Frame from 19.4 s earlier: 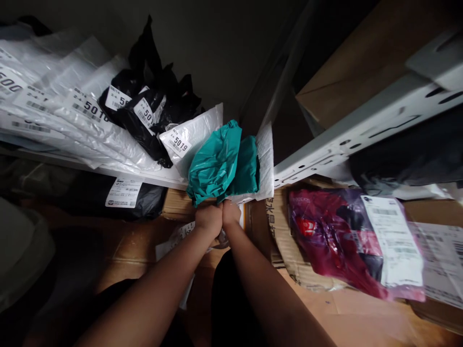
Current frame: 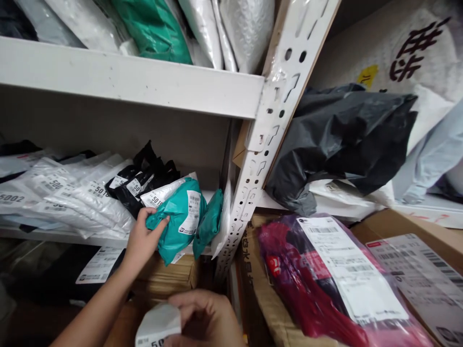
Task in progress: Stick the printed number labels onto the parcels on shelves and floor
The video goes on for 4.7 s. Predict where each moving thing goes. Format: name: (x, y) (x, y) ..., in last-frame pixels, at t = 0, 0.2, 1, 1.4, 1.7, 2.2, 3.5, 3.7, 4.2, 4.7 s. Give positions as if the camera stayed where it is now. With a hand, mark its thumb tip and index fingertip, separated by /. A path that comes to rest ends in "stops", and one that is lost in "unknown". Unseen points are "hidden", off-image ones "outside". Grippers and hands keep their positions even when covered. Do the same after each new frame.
strip of printed number labels: (159, 328) (149, 309) (152, 265) (162, 264) (163, 264) (176, 270) (168, 292) (178, 281) (179, 253) (177, 256)
larger teal plastic parcel: (177, 218) (180, 219) (178, 212) (183, 207) (193, 208) (179, 191) stops
smaller teal plastic parcel: (209, 222) (209, 222) (209, 222) (209, 222) (209, 222) (209, 222) (209, 222) (214, 208) (203, 203) (202, 204)
number label 5020: (158, 339) (144, 289) (153, 247) (163, 244) (165, 249) (190, 241) hidden hidden (169, 225) (169, 225)
number label 5021: hidden (148, 311) (152, 267) (163, 264) (169, 264) (181, 263) (173, 274) (186, 256) (195, 216) (192, 215)
number label 5022: hidden (153, 325) (151, 283) (157, 284) (161, 284) (170, 285) (167, 298) (179, 276) (188, 233) (185, 232)
left hand: (169, 216)/(160, 213) (172, 223)/(164, 224) (181, 187)/(183, 181) (182, 185)/(178, 177) (187, 209)/(179, 204) (186, 221)/(180, 214) (195, 208)/(201, 200) (214, 217)/(214, 210) (198, 204)/(197, 214) (199, 215)/(194, 212)
right hand: outside/(174, 304) (155, 283)/(161, 280) (167, 245)/(161, 248) (173, 241)/(168, 239) (174, 247)/(167, 250) (199, 237)/(192, 236) (188, 261)/(179, 281) (196, 255)/(189, 255) (205, 218)/(196, 217) (200, 221)/(195, 218)

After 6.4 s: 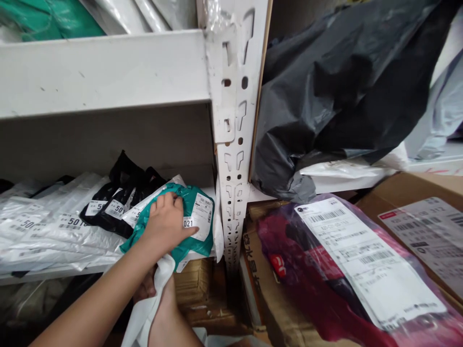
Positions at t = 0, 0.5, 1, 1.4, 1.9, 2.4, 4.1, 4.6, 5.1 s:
strip of printed number labels: hidden (181, 285) (181, 288) (187, 309) (197, 278) (191, 277) outside outside outside
smaller teal plastic parcel: (190, 222) (196, 217) (179, 197) (179, 197) (179, 197) (179, 197) hidden hidden hidden
white padded mailer: (218, 222) (218, 222) (210, 222) (202, 222) (202, 217) (202, 211) hidden hidden hidden
number label 5022: hidden hidden hidden (180, 309) (197, 253) (197, 241) hidden hidden hidden
left hand: (195, 225)/(182, 204) (197, 206)/(199, 191) (209, 190)/(203, 198) (192, 207)/(202, 209) unknown

